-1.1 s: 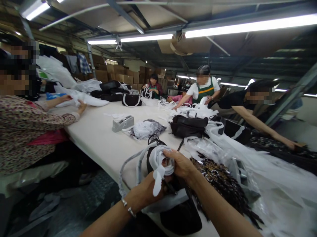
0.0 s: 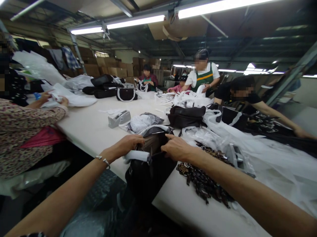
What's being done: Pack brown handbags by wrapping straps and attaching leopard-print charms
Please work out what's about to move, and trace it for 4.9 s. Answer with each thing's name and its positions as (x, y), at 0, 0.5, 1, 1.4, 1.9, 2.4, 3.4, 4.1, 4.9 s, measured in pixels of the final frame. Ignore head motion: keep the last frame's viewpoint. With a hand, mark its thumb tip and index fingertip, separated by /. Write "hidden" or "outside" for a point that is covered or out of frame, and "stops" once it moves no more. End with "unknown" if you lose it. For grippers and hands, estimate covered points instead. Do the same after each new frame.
dark brown handbag with white-wrapped handles: (150, 168) (151, 170) (151, 171) (140, 164) (162, 160) stops
leopard-print charm with ring and braided tassel: hidden hidden hidden hidden hidden (209, 161) (199, 192) (198, 198) (186, 191)
left hand: (138, 144)/(143, 148) (150, 159)/(151, 159) (149, 159)/(149, 157) (142, 150)/(139, 151) (168, 143)/(163, 149) (164, 150)/(166, 144) (190, 177)/(194, 180) (192, 181)/(191, 186) (191, 180)/(185, 182)
right hand: (165, 157)/(164, 156) (166, 158)/(162, 155) (157, 158)/(156, 155) (191, 178)/(190, 168) (198, 175)/(196, 168) (209, 162)/(209, 157) (201, 179)/(196, 184) (198, 184)/(193, 189) (191, 192)/(192, 185)

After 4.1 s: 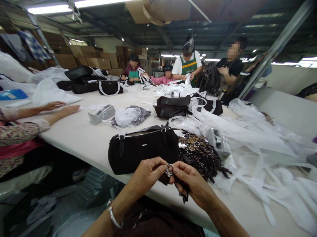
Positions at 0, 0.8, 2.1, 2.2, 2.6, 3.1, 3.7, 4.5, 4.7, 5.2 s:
leopard-print charm with ring and braided tassel: (175, 180) (165, 175) (176, 150) (175, 148) (174, 144) (175, 144) (173, 143) (171, 143) (168, 143) (170, 146)
left hand: (169, 165)/(169, 170) (169, 165)/(165, 167) (160, 130)/(160, 129) (162, 129)/(162, 129) (168, 131)/(165, 132) (168, 133)/(167, 134) (165, 133)/(167, 134) (163, 134)/(166, 134) (162, 135)/(165, 134) (163, 138)/(165, 138)
right hand: (174, 167)/(171, 172) (168, 176)/(170, 169) (172, 139)/(173, 141) (170, 136)/(173, 138) (171, 132)/(171, 135) (173, 132)/(173, 135) (171, 132)/(171, 135) (170, 131)/(170, 134) (166, 132)/(167, 135) (168, 137)/(167, 138)

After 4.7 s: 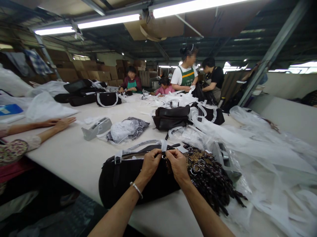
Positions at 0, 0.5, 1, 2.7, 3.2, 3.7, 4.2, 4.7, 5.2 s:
leopard-print charm with ring and braided tassel: (169, 165) (172, 169) (166, 182) hidden hidden (162, 177) (170, 177) (171, 184) (168, 183)
white protective wrapping sheet: hidden hidden hidden (264, 150) (259, 146) (244, 124) outside (186, 227) (180, 210)
left hand: (162, 154)/(165, 153) (162, 158)/(165, 158) (162, 172)/(166, 172) unknown
right hand: (166, 151)/(167, 154) (169, 158)/(167, 159) (167, 184)/(170, 176) (260, 155)/(247, 146) (252, 148)/(247, 150) (260, 130)/(256, 129) outside/(205, 230) (188, 192)/(184, 186) (220, 206)/(195, 172)

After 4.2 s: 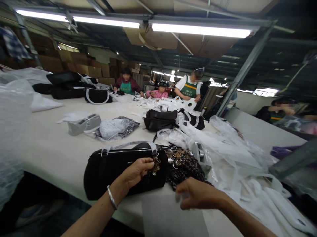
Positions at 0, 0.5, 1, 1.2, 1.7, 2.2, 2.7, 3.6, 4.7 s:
leopard-print charm with ring and braided tassel: (156, 165) (156, 170) (154, 170) (155, 171) (152, 175) (153, 182) hidden hidden hidden
white protective wrapping sheet: (172, 214) (166, 205) (162, 188) (166, 184) (154, 190) (151, 190) (155, 181) (150, 178) (143, 184)
left hand: (155, 165)/(156, 163) (156, 175)/(157, 171) (156, 171)/(154, 171) (158, 173)/(157, 171) (154, 174)/(149, 162) (146, 178)/(136, 160) (152, 187)/(153, 169) (153, 166)/(155, 167) (150, 170)/(149, 167)
right hand: (186, 208)/(180, 204) (169, 179)/(167, 175) (190, 179)/(176, 161) (176, 169)/(173, 167) (159, 169)/(153, 170) (155, 174)/(152, 169) (154, 169)/(152, 168) (153, 167)/(156, 165) (162, 175)/(163, 155)

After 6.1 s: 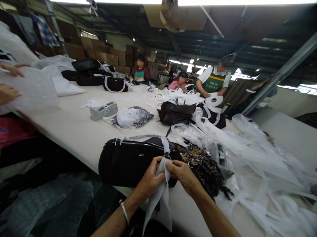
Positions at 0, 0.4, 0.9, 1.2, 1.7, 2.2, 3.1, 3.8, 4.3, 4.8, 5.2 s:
white protective wrapping sheet: (161, 186) (159, 180) (156, 178) (156, 179) (156, 181) (156, 180) (157, 176) (157, 176) (157, 178) (153, 181) (152, 182)
piece of clear tape: hidden hidden hidden hidden hidden hidden hidden (229, 177) (185, 164) (157, 160) (160, 158)
left hand: (168, 172)/(165, 161) (158, 170)/(159, 167) (161, 170)/(153, 175) (162, 171)/(157, 165) (162, 169)/(161, 170) (162, 166)/(163, 167) (162, 166)/(160, 168) (161, 165)/(161, 167) (161, 164)/(161, 167) (160, 163)/(159, 168) (159, 164)/(159, 169)
right hand: (167, 163)/(165, 166) (162, 158)/(162, 161) (163, 161)/(164, 163) (163, 160)/(164, 163) (163, 159)/(165, 163) (163, 160)/(164, 163) (229, 162)/(228, 168) (233, 179)/(236, 182) (191, 169)/(190, 169) (158, 157)/(157, 158) (159, 159)/(165, 152)

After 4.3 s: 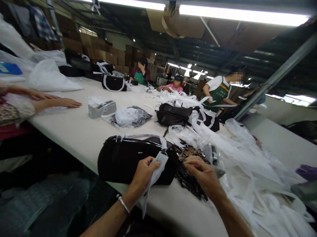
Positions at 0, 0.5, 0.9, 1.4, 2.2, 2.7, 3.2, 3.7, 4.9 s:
white protective wrapping sheet: (155, 174) (152, 177) (151, 178) (153, 174) (153, 173) (153, 175) (154, 188) (154, 187) (152, 177)
piece of clear tape: (182, 162) (156, 158) (158, 156) (165, 155) (167, 163) hidden hidden hidden hidden
left hand: (160, 162)/(159, 165) (159, 160)/(158, 165) (158, 162)/(157, 166) (158, 162)/(157, 165) (158, 161)/(157, 164) (160, 161)/(159, 163) (160, 171)/(159, 170) (156, 184)/(157, 179) (148, 189)/(142, 196)
right hand: (188, 167)/(187, 167) (157, 155)/(156, 155) (158, 156)/(164, 151) (168, 154)/(177, 146) (171, 158)/(173, 156) (163, 163)/(161, 165) (160, 156)/(155, 157) (169, 171)/(154, 168) (161, 165)/(152, 162)

